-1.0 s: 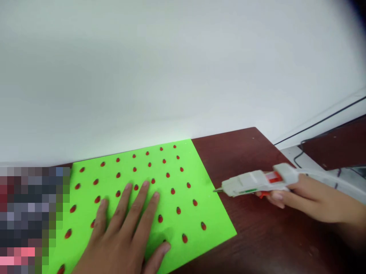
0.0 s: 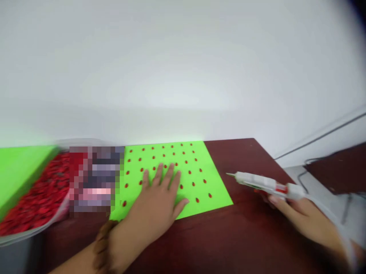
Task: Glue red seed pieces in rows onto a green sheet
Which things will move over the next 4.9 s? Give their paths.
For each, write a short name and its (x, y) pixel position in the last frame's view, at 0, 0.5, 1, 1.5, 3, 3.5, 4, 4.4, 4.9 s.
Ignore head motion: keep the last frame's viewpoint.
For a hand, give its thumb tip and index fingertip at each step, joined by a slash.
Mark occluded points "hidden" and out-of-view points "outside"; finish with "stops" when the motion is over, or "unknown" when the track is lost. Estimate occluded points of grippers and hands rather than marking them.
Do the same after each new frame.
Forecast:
white hot glue gun: (258, 186) (261, 194) (263, 195) (261, 195) (246, 170) stops
left hand: (185, 198)/(180, 175) (184, 196)/(181, 173) (184, 201)/(182, 173) (183, 200)/(182, 172) (41, 135)/(42, 145) unknown

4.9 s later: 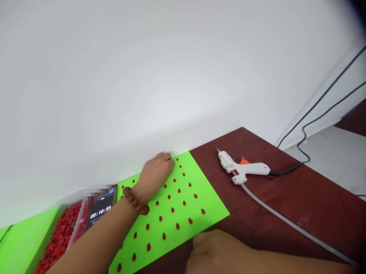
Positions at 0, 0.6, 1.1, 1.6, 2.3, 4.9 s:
left hand: (171, 164)/(171, 170) (176, 164)/(177, 168) (178, 158)/(179, 162) (182, 154)/(182, 158) (183, 155)/(183, 159) unknown

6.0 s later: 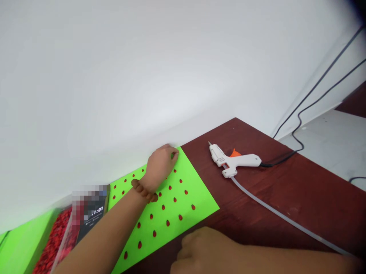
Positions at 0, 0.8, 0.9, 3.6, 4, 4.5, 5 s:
left hand: (175, 154)/(179, 156) (177, 156)/(179, 157) (177, 157)/(179, 157) (96, 221)/(96, 225) (174, 167)/(174, 173) (178, 167)/(177, 171) (180, 167)/(179, 171)

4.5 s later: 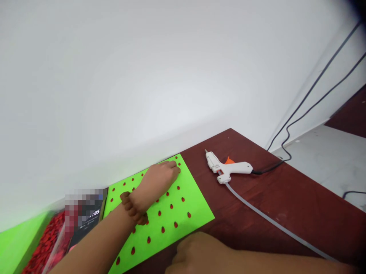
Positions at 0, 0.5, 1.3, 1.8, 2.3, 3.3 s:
left hand: (176, 172)/(175, 177) (178, 173)/(177, 177) (177, 173)/(177, 179) (177, 172)/(178, 175) (179, 173)/(182, 176) (177, 176)/(181, 177)

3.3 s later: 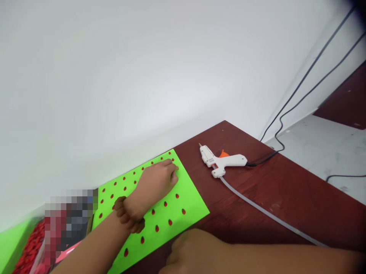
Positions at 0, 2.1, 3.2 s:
left hand: (170, 173)/(175, 173) outside (180, 178)/(183, 179)

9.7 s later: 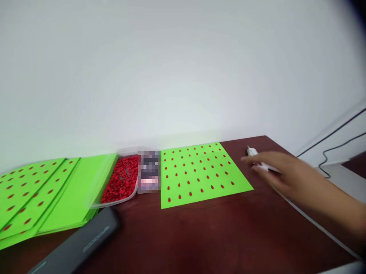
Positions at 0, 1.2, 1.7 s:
white hot glue gun: (260, 162) (253, 149) (257, 142)
right hand: (255, 172)/(243, 164) (264, 152)/(253, 143) (252, 154)/(250, 159)

